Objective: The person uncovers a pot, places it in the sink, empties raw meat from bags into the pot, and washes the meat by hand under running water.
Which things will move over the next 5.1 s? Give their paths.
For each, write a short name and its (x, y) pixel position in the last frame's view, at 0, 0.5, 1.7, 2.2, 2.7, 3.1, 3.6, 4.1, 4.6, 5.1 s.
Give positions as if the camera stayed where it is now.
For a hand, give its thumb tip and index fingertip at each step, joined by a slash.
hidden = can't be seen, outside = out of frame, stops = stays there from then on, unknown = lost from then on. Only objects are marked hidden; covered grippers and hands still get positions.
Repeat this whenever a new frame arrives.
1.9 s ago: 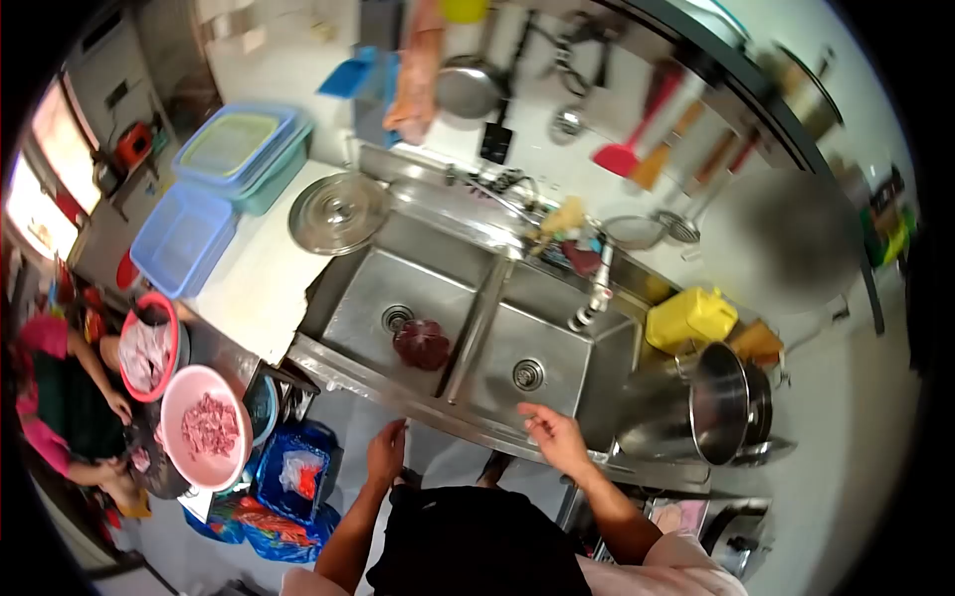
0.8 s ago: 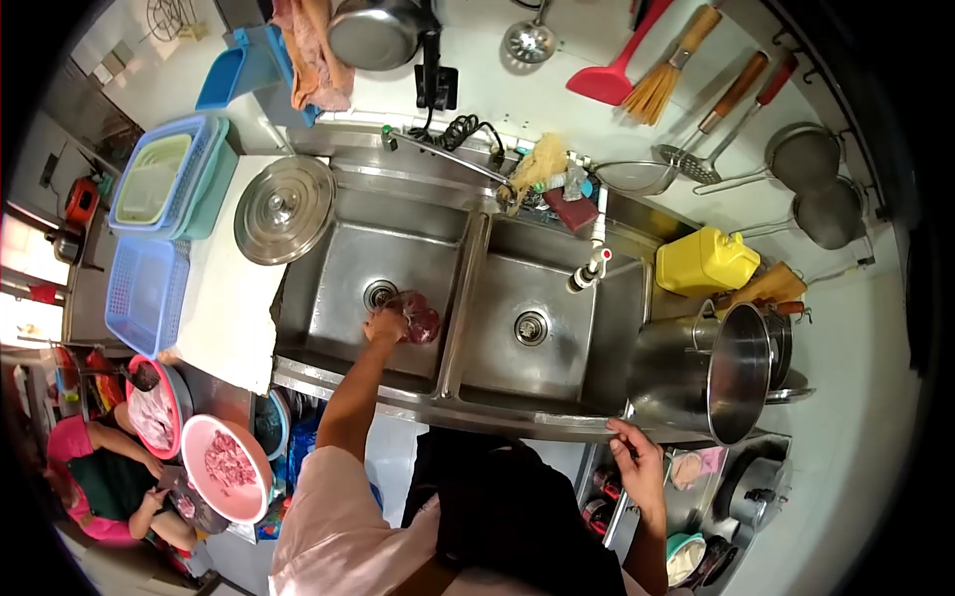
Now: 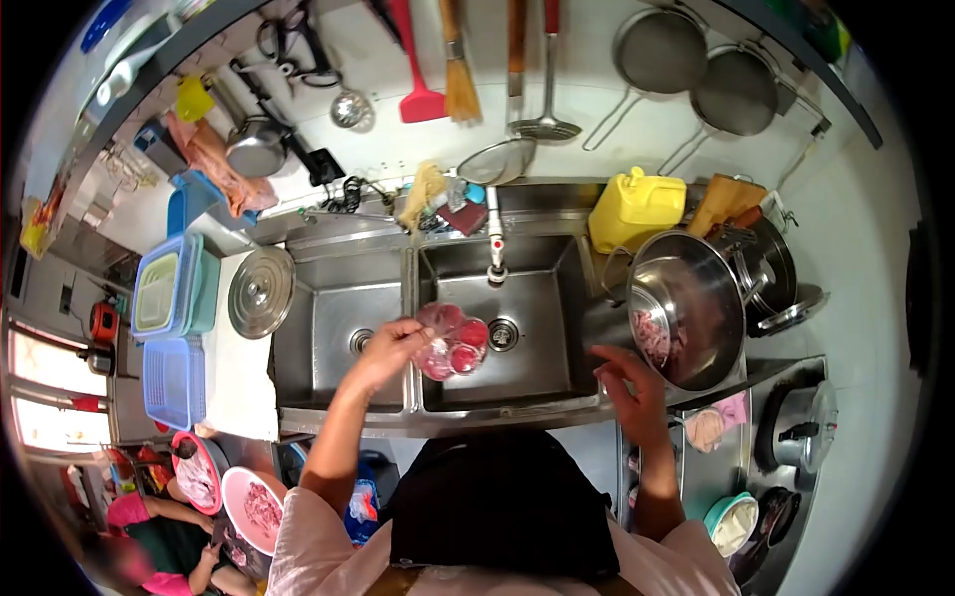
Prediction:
clear plastic bag of red meat: (451, 341) (551, 367) hidden (525, 365) stops
large steel stockpot: (668, 313) (672, 316) (581, 329) (329, 331) (361, 343) (362, 348) (350, 339) stops
long chrome swivel faucet spout: (355, 216) (355, 216) (355, 216) (355, 216) (355, 216) (355, 216) (315, 238) (296, 274) stops
left hand: (431, 332)/(434, 342) (546, 365)/(548, 368) (413, 318)/(422, 323) (214, 382)/(226, 378) (289, 381)/(305, 391) (319, 382)/(307, 394) (312, 374)/(309, 389) (306, 378)/(289, 379) (325, 339)/(334, 342) (333, 341)/(320, 347)
right hand: (607, 375)/(603, 349) (750, 373)/(752, 355) (742, 313)/(741, 278) (330, 259)/(354, 236) (347, 272)/(362, 264) (338, 290)/(335, 281) (316, 281)/(320, 280) (333, 298)/(331, 305) (346, 336)/(353, 340) (367, 339)/(374, 341)

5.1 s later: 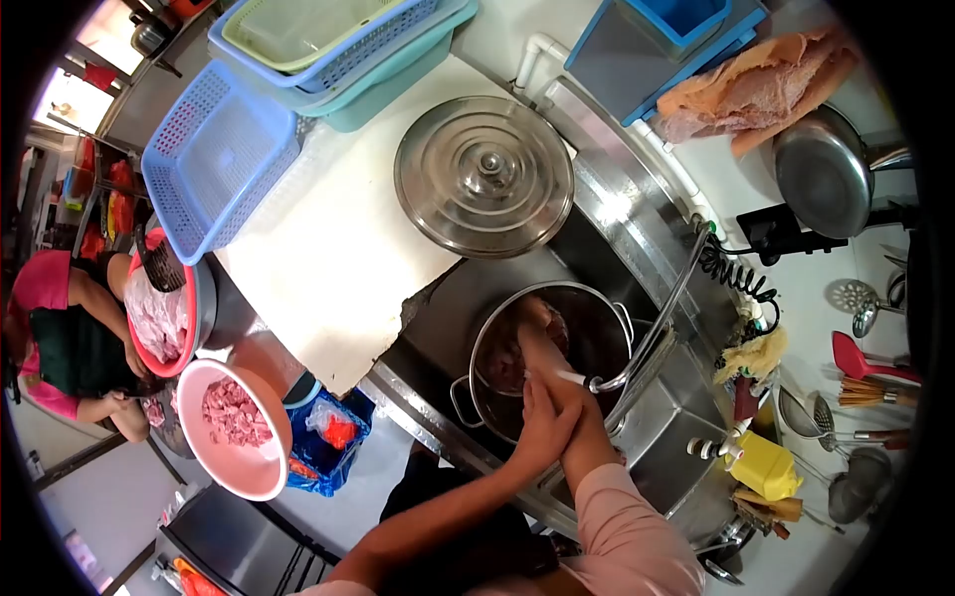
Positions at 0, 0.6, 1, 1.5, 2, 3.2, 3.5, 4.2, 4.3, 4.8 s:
left hand: (570, 396)/(530, 366) (539, 342)/(528, 344) (538, 339)/(543, 339) (545, 381)/(547, 357) (477, 370)/(465, 369) (471, 343)/(459, 346) stops
right hand: (525, 331)/(527, 335) (554, 329)/(541, 324) (555, 352)/(542, 344) (532, 368)/(532, 355) (571, 371)/(564, 364) (542, 416)/(547, 414) (535, 419)/(537, 415) (505, 339)/(512, 316) (485, 342)/(491, 318) (513, 332)/(518, 309)

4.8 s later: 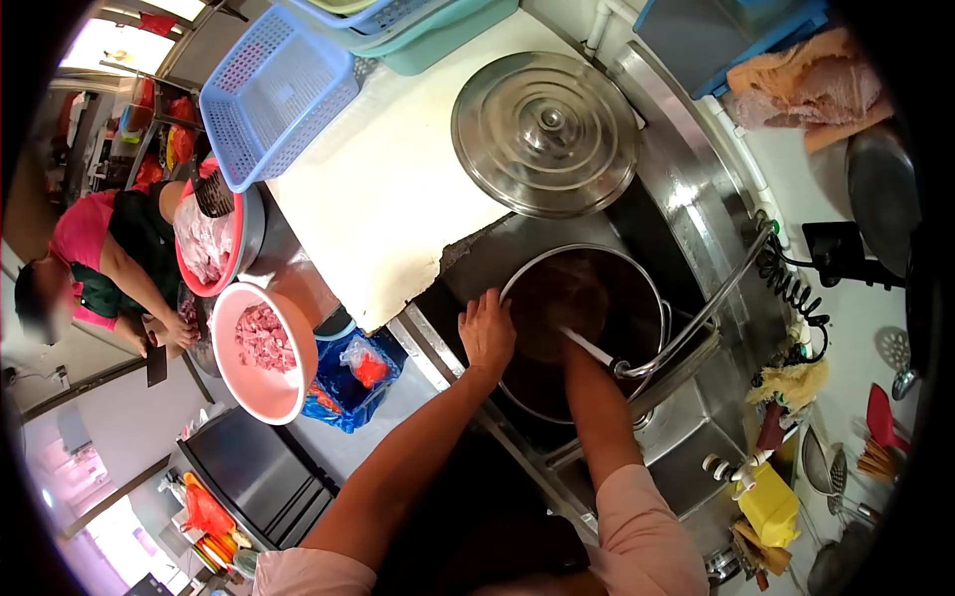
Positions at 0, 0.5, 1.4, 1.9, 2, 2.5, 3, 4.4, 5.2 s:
right hand: (556, 299)/(566, 277) (562, 308)/(571, 287) (575, 297)/(583, 278) (546, 307)/(552, 287) (544, 306)/(549, 286) (543, 311)/(548, 292) (544, 303)/(550, 285) (522, 319)/(525, 303) (530, 322)/(533, 308)

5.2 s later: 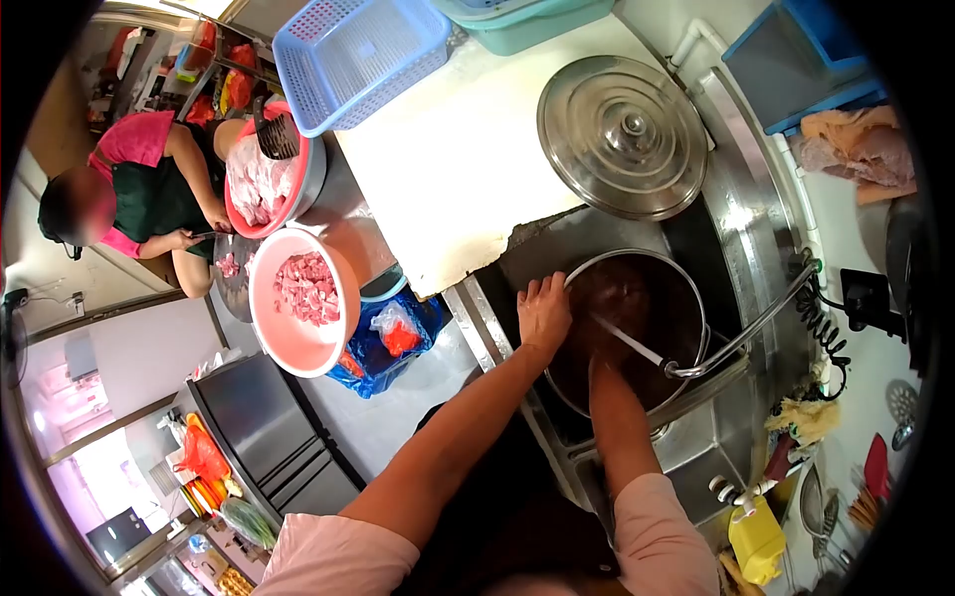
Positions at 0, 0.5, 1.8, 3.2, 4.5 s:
left hand: (568, 290)/(561, 286) (567, 287)/(560, 284) (574, 286)/(567, 283) (616, 369)/(614, 349) outside
right hand: (575, 315)/(580, 303) (601, 290)/(606, 279) (592, 305)/(596, 296) (606, 389)/(608, 389) (600, 407)/(602, 398)

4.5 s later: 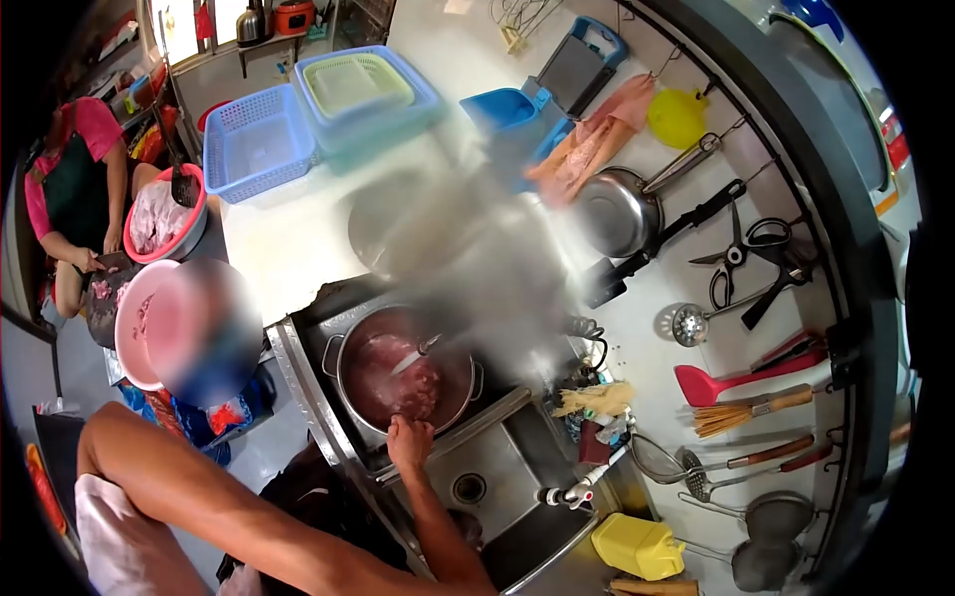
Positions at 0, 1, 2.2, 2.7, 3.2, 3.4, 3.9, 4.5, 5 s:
left hand: (407, 523)/(457, 550) (575, 504)/(558, 519) (470, 474)/(480, 463) (610, 578)/(634, 581) (553, 559)/(565, 564) (541, 563)/(554, 571) (408, 471)/(445, 515) (494, 462)/(501, 475) (530, 490)/(523, 493)
right hand: (393, 422)/(394, 416) (397, 426)/(397, 431) (394, 426)/(395, 425) (396, 429)/(397, 433) (395, 428)/(396, 429) (394, 425)/(396, 422) (393, 426)/(392, 424) (396, 431)/(404, 413) (389, 479)/(399, 461)

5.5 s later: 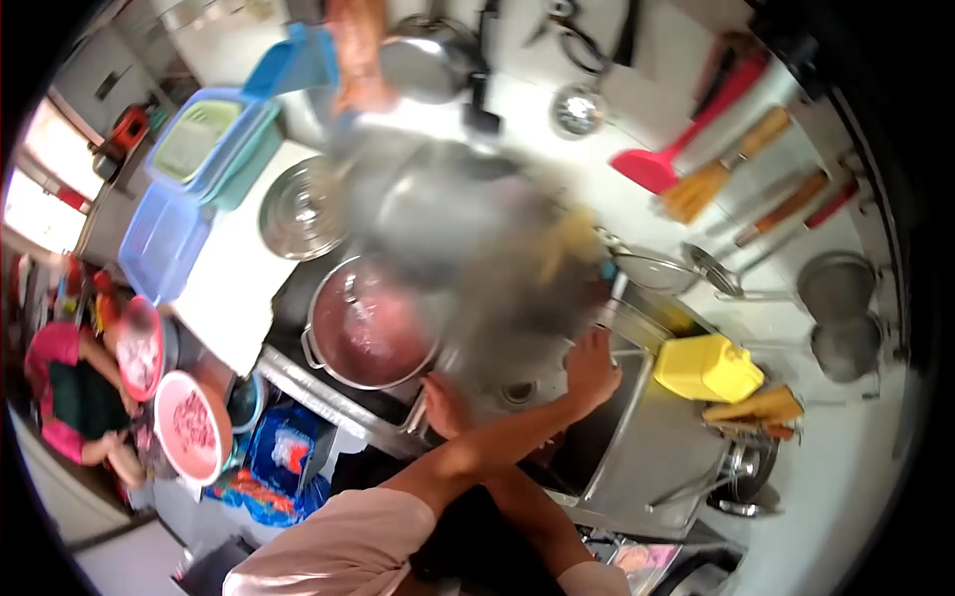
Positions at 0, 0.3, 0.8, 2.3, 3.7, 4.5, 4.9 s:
large steel stockpot: (373, 322) (373, 322) (371, 316) (389, 325) (395, 315) (395, 320) (387, 320)
left hand: (616, 364)/(608, 331) (590, 371)/(602, 334) (306, 346)/(308, 340) (318, 325)/(317, 321) (324, 323)/(319, 317) (325, 306)/(317, 295) (348, 268)/(338, 259)
right hand: (428, 392)/(424, 376) (420, 382)/(414, 367) (377, 300)/(371, 302) (397, 297)/(398, 301) (356, 252)/(363, 252) (500, 337)/(508, 327) (535, 460)/(536, 456)

